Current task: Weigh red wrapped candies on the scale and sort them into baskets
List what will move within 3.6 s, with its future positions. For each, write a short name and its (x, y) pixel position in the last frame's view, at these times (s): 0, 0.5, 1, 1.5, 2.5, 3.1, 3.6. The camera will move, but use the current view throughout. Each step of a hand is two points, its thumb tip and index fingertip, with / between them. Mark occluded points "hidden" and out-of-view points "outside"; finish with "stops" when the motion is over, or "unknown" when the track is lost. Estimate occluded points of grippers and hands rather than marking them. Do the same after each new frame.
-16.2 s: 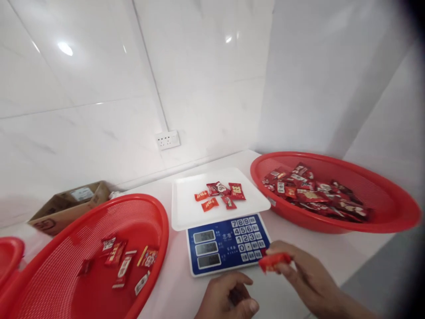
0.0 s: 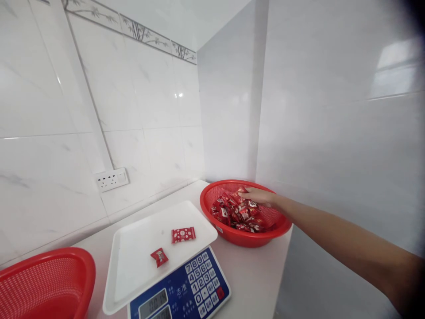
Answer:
large red floral candy packet: (243, 192) (229, 189) (193, 261) outside outside (195, 301) (178, 239)
dark red packet with white emblem: hidden hidden hidden outside outside outside (198, 285)
right hand: (235, 194)/(236, 198) (223, 192)/(224, 198) (194, 263)/(181, 268) (203, 309)/(199, 314) outside (187, 318)/outside (184, 283)/(177, 251)

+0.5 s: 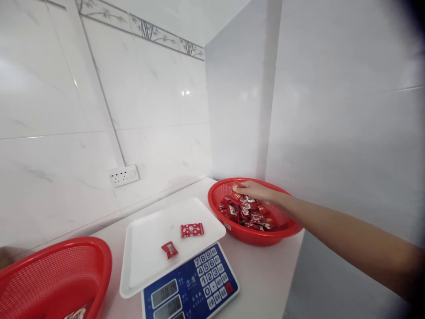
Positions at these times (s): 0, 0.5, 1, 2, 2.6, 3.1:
large red floral candy packet: (237, 187) (202, 255) (211, 311) outside (203, 293) (186, 234)
dark red packet with white emblem: hidden hidden outside outside outside (206, 279)
right hand: (232, 189)/(233, 195) (204, 256)/(191, 261) (212, 300)/(209, 305) outside (198, 306)/(207, 313) (194, 275)/(186, 245)

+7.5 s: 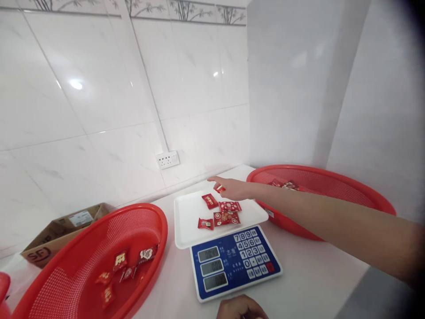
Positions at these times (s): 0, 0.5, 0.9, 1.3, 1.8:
small orange-red wrapped candy: (220, 188) (209, 214) stops
right hand: (222, 196)/(208, 180) (227, 193)/(220, 189) (254, 199)/(248, 195) (286, 242)/(285, 253) (279, 245)/(273, 245)

